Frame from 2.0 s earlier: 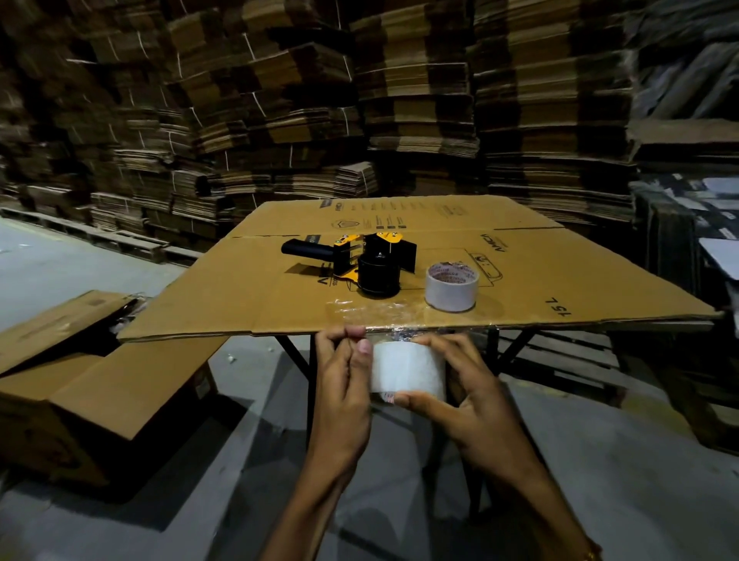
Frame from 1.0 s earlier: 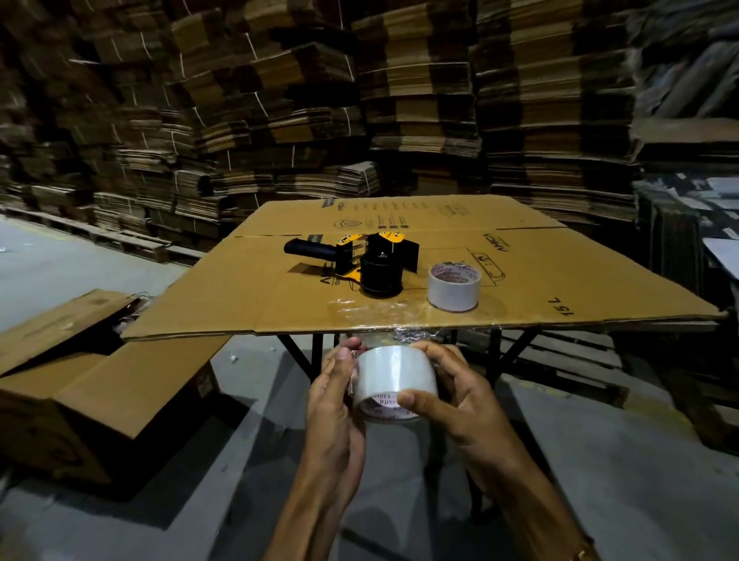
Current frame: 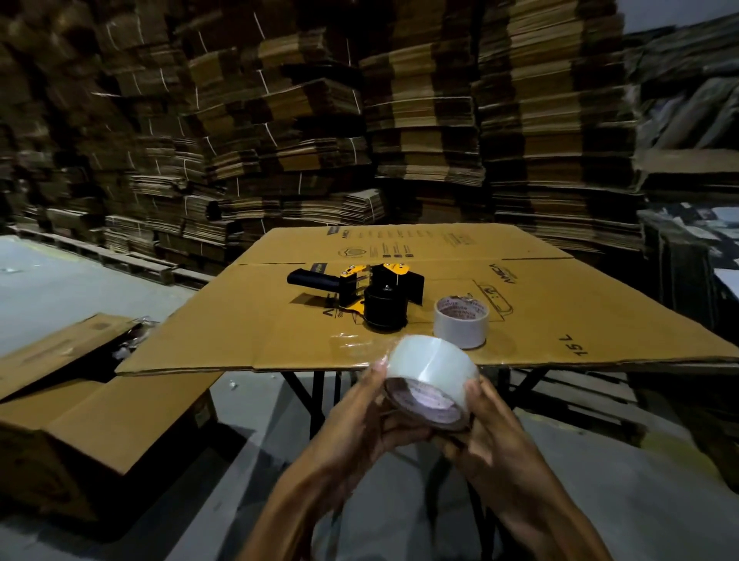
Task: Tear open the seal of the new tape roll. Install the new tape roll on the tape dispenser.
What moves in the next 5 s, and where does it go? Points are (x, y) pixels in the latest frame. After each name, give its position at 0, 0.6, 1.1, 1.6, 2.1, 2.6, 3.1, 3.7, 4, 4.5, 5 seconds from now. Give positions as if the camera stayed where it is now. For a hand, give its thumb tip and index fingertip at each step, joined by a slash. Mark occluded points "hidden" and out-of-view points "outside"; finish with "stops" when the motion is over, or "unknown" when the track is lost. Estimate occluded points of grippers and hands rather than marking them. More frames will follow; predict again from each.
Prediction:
full roll of clear tape: (430, 382) (454, 317) (473, 287) (427, 283) (396, 298) (396, 305) stops
left hand: (390, 361)/(414, 364) (402, 320)/(368, 274) (410, 345)/(380, 300) (404, 348)/(385, 305) (400, 332)/(390, 310) (395, 341)/(390, 317) (399, 343)/(390, 324) (393, 341)/(378, 335) stops
right hand: (466, 387)/(433, 365) (485, 311)/(461, 304) (493, 279)/(479, 277) (411, 297)/(443, 273) (376, 321)/(407, 269) (374, 338)/(408, 291) (378, 340)/(407, 292) stops

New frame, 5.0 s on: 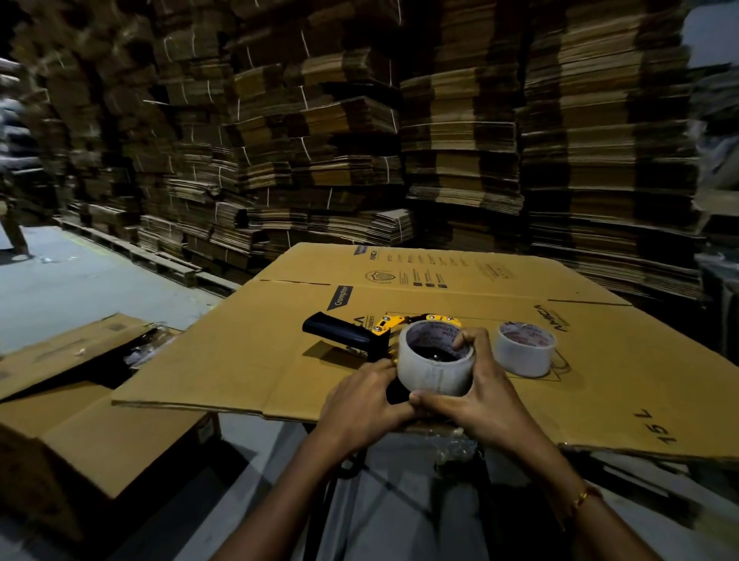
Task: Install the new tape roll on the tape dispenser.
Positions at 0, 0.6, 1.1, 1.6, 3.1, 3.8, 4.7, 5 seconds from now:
full roll of clear tape: (435, 359) (436, 356) (437, 360) (434, 364) (458, 383) (455, 387) stops
black and yellow tape dispenser: (390, 346) (391, 344) (392, 345) (390, 342) (408, 357) stops
left hand: (428, 401)/(411, 377) (431, 396)/(411, 372) (430, 392)/(416, 368) (427, 401)/(416, 370) (400, 361)/(381, 329) (401, 365)/(379, 333) (398, 362)/(379, 331) (394, 367)/(369, 337)
right hand: (411, 397)/(452, 346) (414, 394)/(453, 347) (415, 396)/(453, 353) (409, 400)/(453, 356) (435, 426)/(476, 373) (427, 429)/(474, 385) (420, 426)/(472, 368) (424, 426)/(471, 361)

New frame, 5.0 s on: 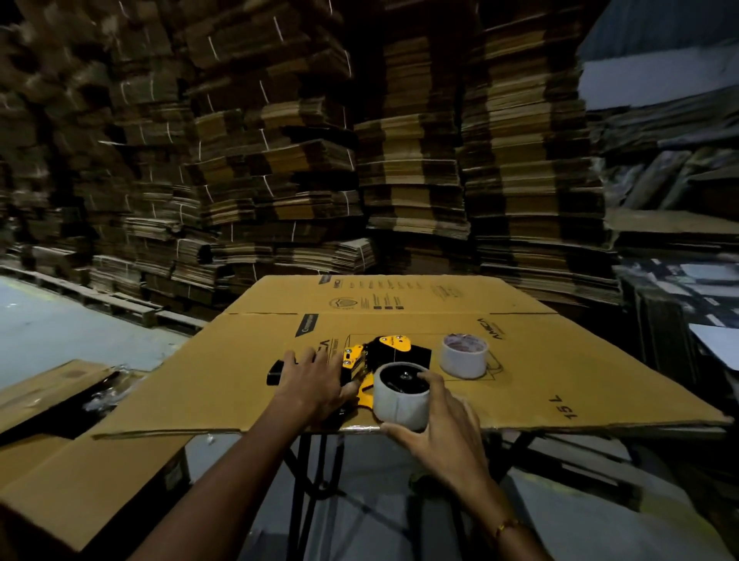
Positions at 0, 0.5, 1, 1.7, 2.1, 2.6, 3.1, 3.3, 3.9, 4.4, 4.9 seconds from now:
full roll of clear tape: (403, 394) (401, 381) (404, 368) (395, 354) (402, 354) (396, 356) (399, 356) (398, 356) (396, 357) (381, 360) (378, 362)
black and yellow tape dispenser: (363, 371) (354, 376) (366, 382) (407, 386) (403, 393) (397, 395) stops
left hand: (355, 381)/(333, 358) (363, 388)/(326, 370) (380, 398)/(351, 405) (403, 366)/(407, 374) (390, 337)/(384, 333) (369, 346)/(380, 342) (372, 344)/(387, 342) (369, 347)/(383, 353) (368, 348)/(382, 360) (368, 356)/(371, 360) (366, 358)/(367, 360)
right hand: (379, 424)/(415, 368) (388, 390)/(407, 358) (395, 377)/(418, 342) (408, 384)/(395, 372) (407, 382)/(393, 373) (399, 379)/(392, 384) (403, 376)/(393, 381) (403, 381)/(393, 383) (378, 416)/(396, 411) (400, 380)/(398, 349) (391, 383)/(408, 374)

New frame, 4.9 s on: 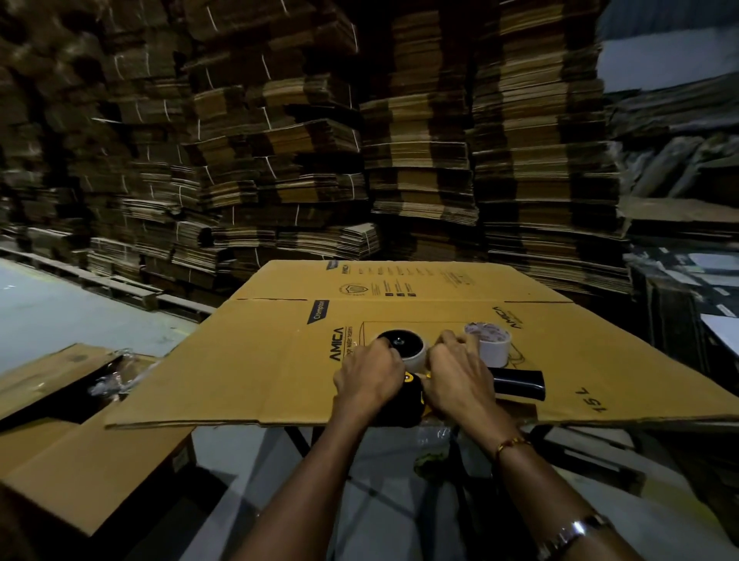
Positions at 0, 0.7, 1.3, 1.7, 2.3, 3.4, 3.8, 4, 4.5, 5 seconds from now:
black and yellow tape dispenser: (421, 387) (417, 389) (416, 387) (418, 389) (431, 387) (435, 376) stops
left hand: (389, 346)/(387, 348) (396, 342)/(393, 342) (400, 352)/(399, 343) (400, 352)/(396, 350) (398, 350)/(395, 346) (423, 422)/(414, 413) (435, 410)/(426, 410) (425, 410)/(425, 414) stops
right hand: (414, 372)/(431, 363) (418, 365)/(429, 364) (419, 368)/(428, 368) (423, 377)/(427, 373) (430, 394)/(440, 412) (431, 395)/(443, 411) (436, 398)/(449, 411) (434, 396)/(445, 406) (477, 397)/(462, 336) (483, 376)/(470, 331)

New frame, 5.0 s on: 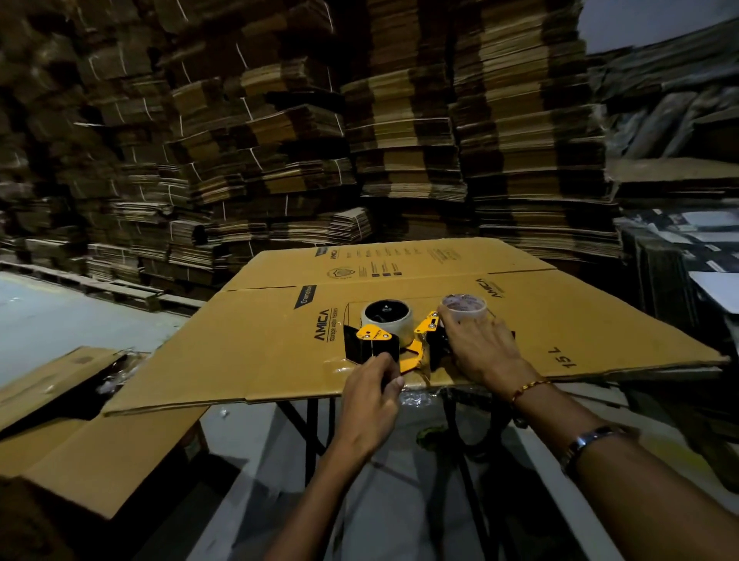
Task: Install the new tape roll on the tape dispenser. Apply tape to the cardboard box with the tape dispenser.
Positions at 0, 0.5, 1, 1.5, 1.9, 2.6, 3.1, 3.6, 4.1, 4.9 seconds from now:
full roll of clear tape: (387, 320) (387, 320) (387, 320) (387, 320) (387, 320) (387, 320) (387, 320) (387, 320) (393, 315) (421, 300)
black and yellow tape dispenser: (410, 347) (409, 348) (409, 346) (408, 347) (409, 346) (409, 346) (406, 346) (400, 347) (403, 341) (447, 331)
left hand: (401, 377)/(395, 384) (391, 393)/(386, 402) (354, 368)/(352, 373) (394, 398)/(391, 410) (355, 385)/(351, 393) (350, 356)/(347, 358) (351, 359)/(348, 359) (349, 359)/(346, 358) (346, 343)/(351, 341) (362, 352)/(371, 344)
right hand: (457, 343)/(443, 301) (463, 347)/(445, 295) (458, 344)/(445, 298) (459, 343)/(444, 301) (459, 346)/(445, 300) (458, 350)/(445, 306) (426, 361)/(424, 301) (392, 354)/(417, 318) (430, 356)/(426, 348) (494, 296)/(472, 359)

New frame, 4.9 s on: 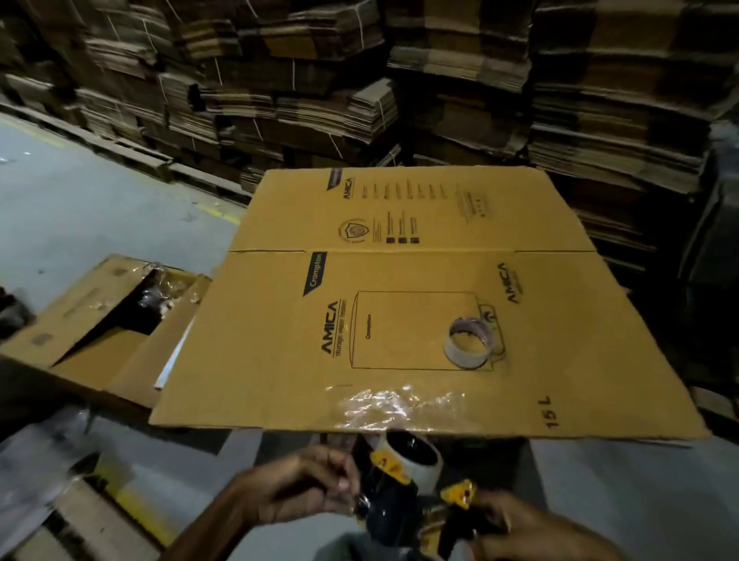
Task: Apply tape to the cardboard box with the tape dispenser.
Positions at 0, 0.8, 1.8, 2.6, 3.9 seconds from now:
full roll of clear tape: (410, 458) (433, 404) hidden (379, 356) (376, 422)
black and yellow tape dispenser: (425, 509) (422, 442) (309, 362) (353, 393) (371, 455)
left hand: (351, 497)/(360, 493) (386, 386)/(390, 379) (319, 296)/(315, 311) (339, 321)/(342, 322) (356, 391)/(363, 391)
right hand: (467, 539)/(447, 508) (436, 495)/(427, 514) (287, 405)/(298, 420) (314, 436)/(336, 436) (359, 511)/(393, 466)

